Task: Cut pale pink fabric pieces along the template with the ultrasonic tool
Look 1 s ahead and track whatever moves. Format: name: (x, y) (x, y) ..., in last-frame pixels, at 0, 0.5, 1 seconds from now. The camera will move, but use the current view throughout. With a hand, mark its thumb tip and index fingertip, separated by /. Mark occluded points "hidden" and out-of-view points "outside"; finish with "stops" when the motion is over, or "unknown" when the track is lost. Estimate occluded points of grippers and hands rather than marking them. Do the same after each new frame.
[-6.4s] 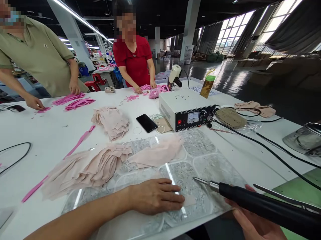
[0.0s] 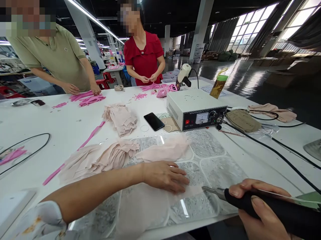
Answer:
black ultrasonic cutting tool with metal tip: (276, 210) (289, 208) (287, 203)
sheer pale pink fabric piece: (148, 205) (149, 197) (151, 192)
left hand: (178, 195)/(181, 196) (178, 195)/(191, 195) (174, 196)/(180, 197)
right hand: (253, 192)/(258, 192) (251, 187)/(258, 184) (253, 185)/(254, 181)

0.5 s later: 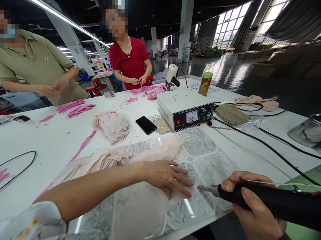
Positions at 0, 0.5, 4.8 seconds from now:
black ultrasonic cutting tool with metal tip: (273, 202) (272, 196) hidden
sheer pale pink fabric piece: (144, 207) (146, 201) (148, 213)
left hand: (174, 200)/(186, 198) (170, 201)/(175, 201) (172, 203)/(175, 205)

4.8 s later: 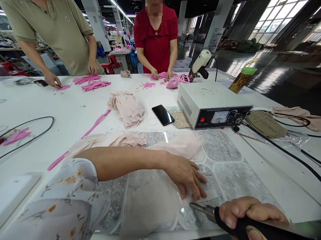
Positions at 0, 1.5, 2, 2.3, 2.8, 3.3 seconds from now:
sheer pale pink fabric piece: (158, 203) (159, 194) (158, 191) (155, 190) (153, 196) (153, 192)
left hand: (184, 201)/(188, 204) (175, 218)/(178, 204) (170, 218)/(175, 205) (169, 217)/(172, 213) (166, 215)/(173, 212) (167, 199)/(177, 202)

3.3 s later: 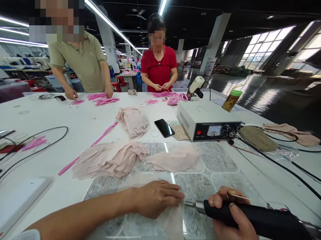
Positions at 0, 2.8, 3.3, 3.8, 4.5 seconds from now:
black ultrasonic cutting tool with metal tip: (256, 219) hidden hidden (236, 206) (259, 228)
left hand: (169, 205)/(177, 209) (171, 207)/(174, 209) (170, 207)/(174, 210) (170, 207)/(175, 210) (170, 202)/(184, 204)

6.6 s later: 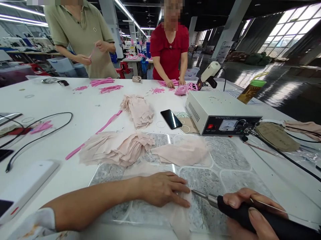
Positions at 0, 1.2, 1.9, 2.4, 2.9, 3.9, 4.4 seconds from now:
black ultrasonic cutting tool with metal tip: (263, 221) (262, 217) (263, 222) (262, 224) (261, 226) (279, 234) (270, 228)
left hand: (175, 198)/(187, 206) (175, 198)/(185, 207) (175, 199)/(185, 206) (175, 199)/(185, 206) (176, 199)/(185, 206) (172, 190)/(184, 195) (172, 189)/(183, 198)
right hand: (246, 203)/(252, 202) (247, 204)/(255, 204) (254, 214)/(257, 212) unknown

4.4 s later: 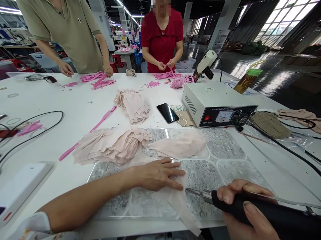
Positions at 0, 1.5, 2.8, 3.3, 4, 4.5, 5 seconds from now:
black ultrasonic cutting tool with metal tip: (265, 213) (279, 223) (286, 230) (283, 227) (279, 214) (278, 213) (280, 207)
left hand: (170, 183)/(181, 190) (172, 198)/(182, 196) (179, 207)/(186, 195) (177, 203)/(184, 194) (176, 201)/(184, 194) (174, 208)/(180, 202) (175, 203)/(180, 202)
right hand: (245, 197)/(246, 196) (252, 204)/(251, 199) (252, 206)/(249, 200) (251, 206)/(248, 198) (248, 197)/(245, 190) (248, 196)/(246, 189) (248, 189)/(249, 181)

